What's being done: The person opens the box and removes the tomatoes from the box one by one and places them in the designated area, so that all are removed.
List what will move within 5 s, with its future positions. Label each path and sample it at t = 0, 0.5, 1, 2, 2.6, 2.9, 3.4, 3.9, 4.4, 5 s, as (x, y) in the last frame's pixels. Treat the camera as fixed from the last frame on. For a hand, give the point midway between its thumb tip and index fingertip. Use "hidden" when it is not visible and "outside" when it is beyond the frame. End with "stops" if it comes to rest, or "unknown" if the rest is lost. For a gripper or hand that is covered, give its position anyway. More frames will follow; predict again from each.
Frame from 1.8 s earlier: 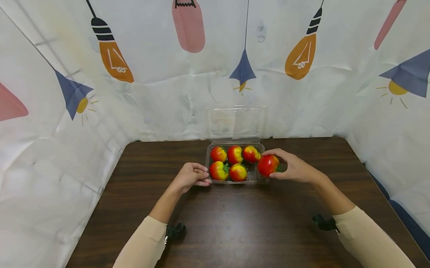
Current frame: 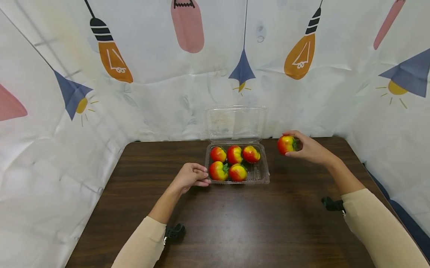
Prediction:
red and yellow tomato: (288, 145) (288, 141) (286, 139) (281, 141) stops

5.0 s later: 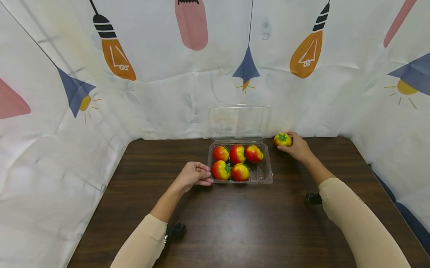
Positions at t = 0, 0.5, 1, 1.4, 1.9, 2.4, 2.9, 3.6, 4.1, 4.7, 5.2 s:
right hand: (279, 139) (279, 140) (284, 141) (287, 144) (286, 145) (275, 147) (261, 151) (247, 150) (244, 155) (243, 159) (243, 161)

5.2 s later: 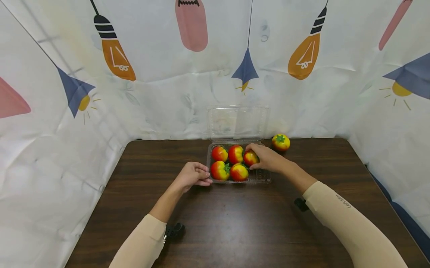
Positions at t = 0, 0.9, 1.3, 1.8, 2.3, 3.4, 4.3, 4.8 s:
red and yellow tomato: (251, 158) (252, 159) (252, 159) (253, 156) (258, 152) (286, 153) (303, 143) (306, 138)
right hand: (242, 161) (243, 163) (243, 162) (244, 159) (249, 155) (278, 153) (295, 142) (298, 136)

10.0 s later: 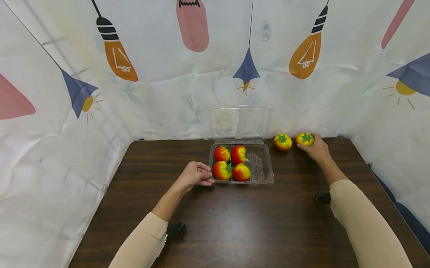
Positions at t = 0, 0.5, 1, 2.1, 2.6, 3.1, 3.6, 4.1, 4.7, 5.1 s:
right hand: (302, 139) (302, 139) (307, 139) (303, 141) (283, 147) (260, 154) (247, 163) (238, 169) (234, 171) (232, 172)

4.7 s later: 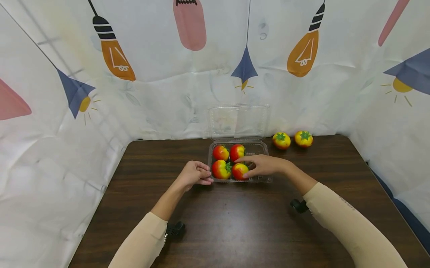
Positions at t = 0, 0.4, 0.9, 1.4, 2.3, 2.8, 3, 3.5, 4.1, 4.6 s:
red and yellow tomato: (240, 171) (240, 172) (240, 172) (240, 172) (241, 170) (245, 169) (247, 169) (252, 168) (261, 162) (274, 158)
right hand: (233, 170) (231, 171) (230, 171) (230, 172) (231, 170) (235, 170) (237, 170) (241, 168) (252, 163) (265, 159)

